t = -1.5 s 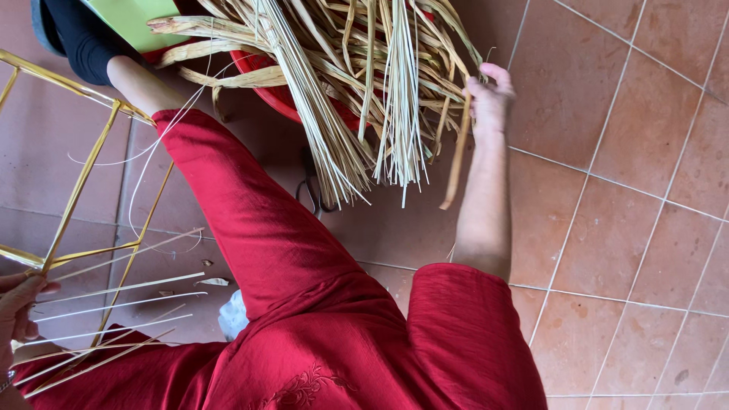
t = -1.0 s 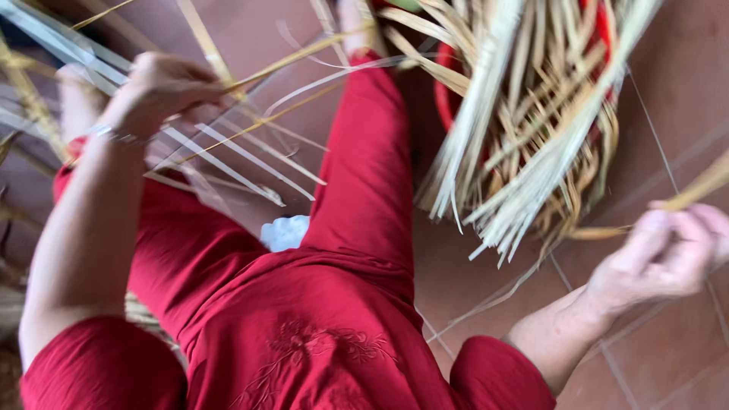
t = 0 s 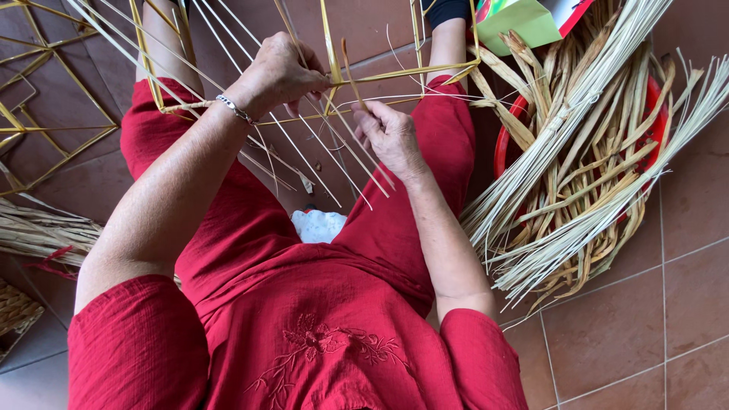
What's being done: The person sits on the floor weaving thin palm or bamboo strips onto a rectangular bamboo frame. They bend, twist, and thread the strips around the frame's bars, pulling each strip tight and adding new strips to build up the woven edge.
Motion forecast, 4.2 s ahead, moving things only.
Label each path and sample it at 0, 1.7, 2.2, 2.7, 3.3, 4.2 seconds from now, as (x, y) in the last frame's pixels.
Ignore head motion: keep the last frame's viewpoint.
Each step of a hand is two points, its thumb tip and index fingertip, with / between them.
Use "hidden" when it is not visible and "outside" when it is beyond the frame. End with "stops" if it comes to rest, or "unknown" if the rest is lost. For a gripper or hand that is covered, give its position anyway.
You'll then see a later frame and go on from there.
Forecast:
rectangular yellow bamboo frame: (319, 55) (317, 45) (311, 32) (315, 34) (319, 48) (322, 51)
flat tan palm strip: (336, 112) (460, 0) outside (296, 20) (347, 93) (317, 84)
left hand: (329, 81)/(319, 84) (328, 88)/(334, 71) (328, 74)/(313, 66) (328, 89)/(325, 79) (326, 93)/(324, 84) (326, 92)/(320, 84)
right hand: (358, 113)/(352, 109) (579, 15)/outside unknown

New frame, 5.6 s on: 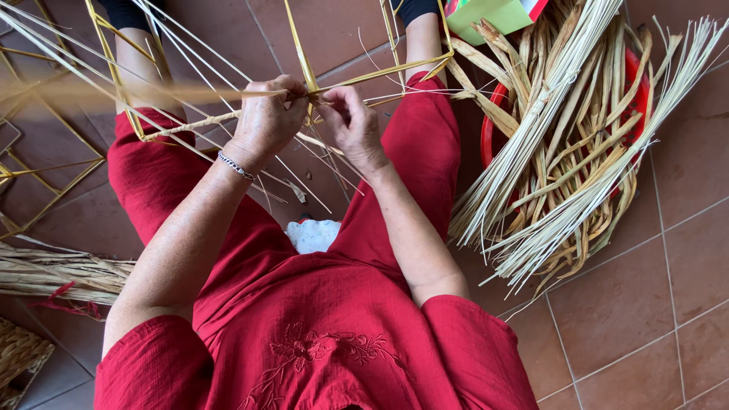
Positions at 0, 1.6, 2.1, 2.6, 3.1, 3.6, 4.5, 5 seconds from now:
rectangular yellow bamboo frame: (296, 63) (293, 46) (293, 53) (292, 48) (292, 49) (294, 46) (299, 59) (301, 61)
flat tan palm strip: (268, 93) (392, 77) (287, 83) (326, 111) (380, 80) (346, 48) (367, 163) (452, 124)
left hand: (305, 96)/(304, 91) (308, 94)/(311, 88) (308, 106)/(300, 86) (311, 89)/(310, 73) (311, 91)/(314, 93) (318, 86)/(321, 71) (287, 114)/(283, 108) (322, 108)/(328, 80)
right hand: (324, 107)/(328, 102) outside (306, 121)/(308, 108) (336, 122)/(339, 116) (402, 70)/(412, 65) unknown

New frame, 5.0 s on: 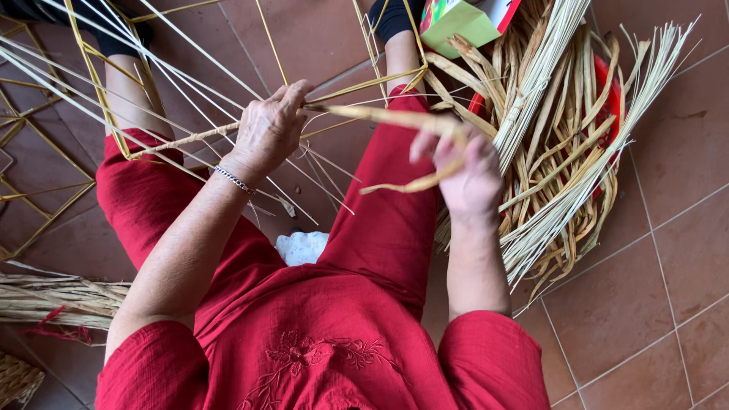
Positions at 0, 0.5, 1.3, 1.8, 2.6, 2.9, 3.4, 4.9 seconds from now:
rectangular yellow bamboo frame: (279, 71) (279, 63) (278, 79) (275, 82) (312, 92) (309, 91) (309, 87) (299, 94)
flat tan palm strip: (427, 123) (360, 48) (351, 140) (351, 148) (353, 156) stops
left hand: (302, 116)/(307, 88) (300, 109)/(309, 94) (306, 103)/(315, 96) (303, 108)/(306, 107) (296, 114)/(298, 113) stops
right hand: (481, 147)/(450, 161) outside (448, 116)/(442, 71) (622, 100)/(613, 101) (580, 226)/(575, 228) (588, 207)/(594, 207) (592, 204)/(599, 205) (501, 207)/(502, 206)

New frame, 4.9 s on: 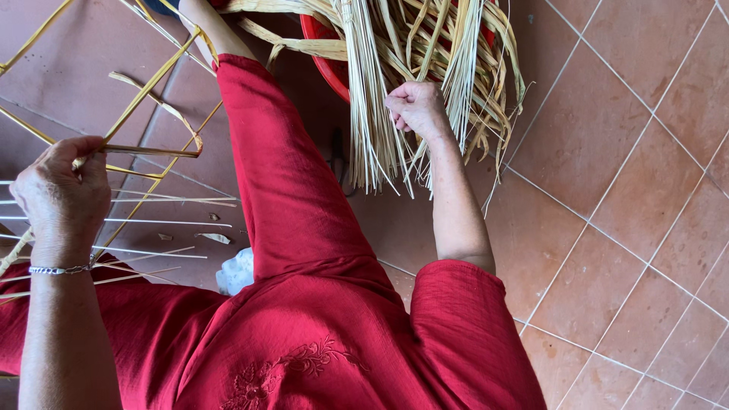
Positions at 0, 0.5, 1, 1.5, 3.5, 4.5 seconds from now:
rectangular yellow bamboo frame: (74, 128) (68, 132) (51, 158) (51, 158) (37, 147) (61, 131)
flat tan palm strip: (196, 150) (195, 153) (195, 153) (195, 153) (151, 105) (152, 88)
thin white reed stick: (394, 120) (406, 196) (408, 220) (402, 172) (124, 126) (110, 120)
left hand: (95, 155)/(97, 151) (88, 150)/(66, 129) (260, 213)/(256, 199) (311, 243)/(310, 224) (113, 119)/(110, 106) (124, 121)/(123, 117)
right hand: (391, 101)/(392, 100) (416, 236)/(415, 231) (422, 280)/(418, 280) (412, 250)/(410, 243) unknown

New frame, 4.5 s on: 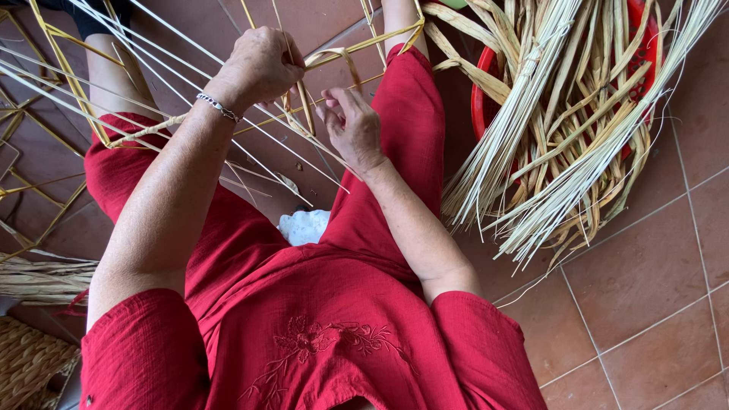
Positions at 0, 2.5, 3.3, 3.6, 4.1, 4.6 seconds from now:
rectangular yellow bamboo frame: (251, 51) (248, 35) (248, 32) (250, 35) (259, 37) (261, 40)
flat tan palm strip: (339, 57) (316, 42) (325, 53) (336, 79) (355, 112) (342, 115)
thin white reed stick: (289, 63) (294, 59) (293, 41) (290, 50) (293, 72) (296, 77)
left hand: (299, 69)/(299, 65) (299, 72)/(305, 65) (303, 67)/(313, 54) (304, 68)/(312, 60) (317, 78)/(323, 85) (319, 75)/(319, 80)
right hand: (320, 106)/(326, 100) (345, 22)/(354, 36) unknown

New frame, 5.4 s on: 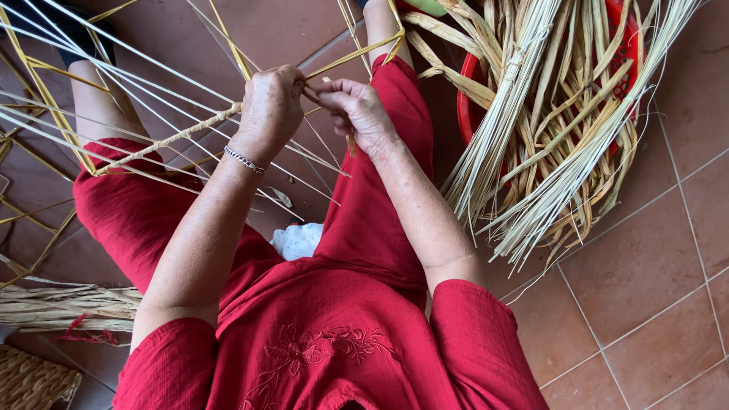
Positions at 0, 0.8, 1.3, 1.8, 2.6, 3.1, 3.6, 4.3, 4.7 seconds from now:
rectangular yellow bamboo frame: (239, 66) (233, 71) (240, 78) (236, 69) (236, 81) (244, 98) (254, 87) (259, 91) (280, 94)
flat tan palm strip: (339, 120) (388, 146) (369, 140) (325, 104) (405, 174) (372, 179) (375, 178) (379, 182) (396, 186)
thin white reed stick: (285, 97) (293, 126) (305, 133) (306, 126) (310, 137) (301, 142) (298, 135) (306, 144) (333, 158)
thin white reed stick: hidden hidden hidden hidden hidden hidden (488, 178) (483, 215) (498, 149)
left hand: (300, 81)/(301, 81) (294, 79)/(295, 83) (296, 93)/(306, 72) (298, 88)/(303, 63) (302, 88)/(305, 73) (292, 98)/(297, 86) (299, 98)/(299, 84) (309, 104)/(303, 72) (339, 118)/(343, 98)
right hand: (322, 96)/(321, 93) (477, 194)/(478, 202) (420, 174)/(427, 164) (311, 84)/(310, 87) (487, 227)/(484, 245) (503, 229)/(504, 237) (495, 160)/(497, 166) (481, 227)/(484, 223) (497, 148)/(501, 148)

